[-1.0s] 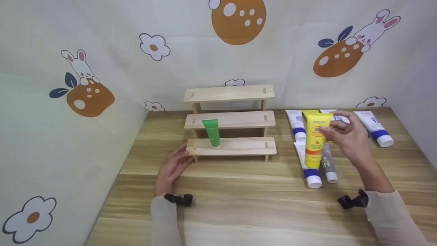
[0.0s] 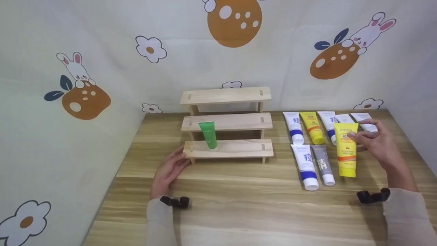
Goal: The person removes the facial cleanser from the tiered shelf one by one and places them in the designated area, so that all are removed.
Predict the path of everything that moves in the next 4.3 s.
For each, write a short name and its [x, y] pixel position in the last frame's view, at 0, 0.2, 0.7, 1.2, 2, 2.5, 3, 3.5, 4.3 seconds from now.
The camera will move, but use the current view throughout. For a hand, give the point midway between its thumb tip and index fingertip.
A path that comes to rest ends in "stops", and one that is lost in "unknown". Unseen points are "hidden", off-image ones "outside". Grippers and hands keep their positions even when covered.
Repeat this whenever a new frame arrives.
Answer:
yellow cleanser tube with orange stripe: [346, 150] [344, 154] [347, 161] [347, 165] stops
right hand: [350, 130] [344, 135] [346, 143] [344, 148] [346, 151] [343, 142] [317, 124] [270, 126] [223, 128]

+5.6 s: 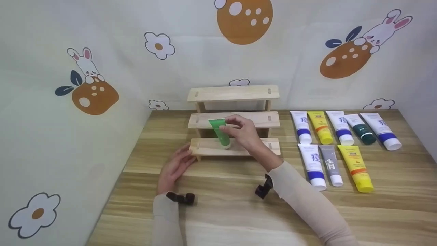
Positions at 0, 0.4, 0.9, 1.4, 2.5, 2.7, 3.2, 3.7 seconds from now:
light green cleanser tube with white cap: [221, 133] [232, 130] [248, 131] [275, 133] [349, 139] [363, 141] [379, 153] hidden
right hand: [218, 127] [231, 123] [250, 119] [278, 120] [357, 121] [370, 123] [381, 132] unknown

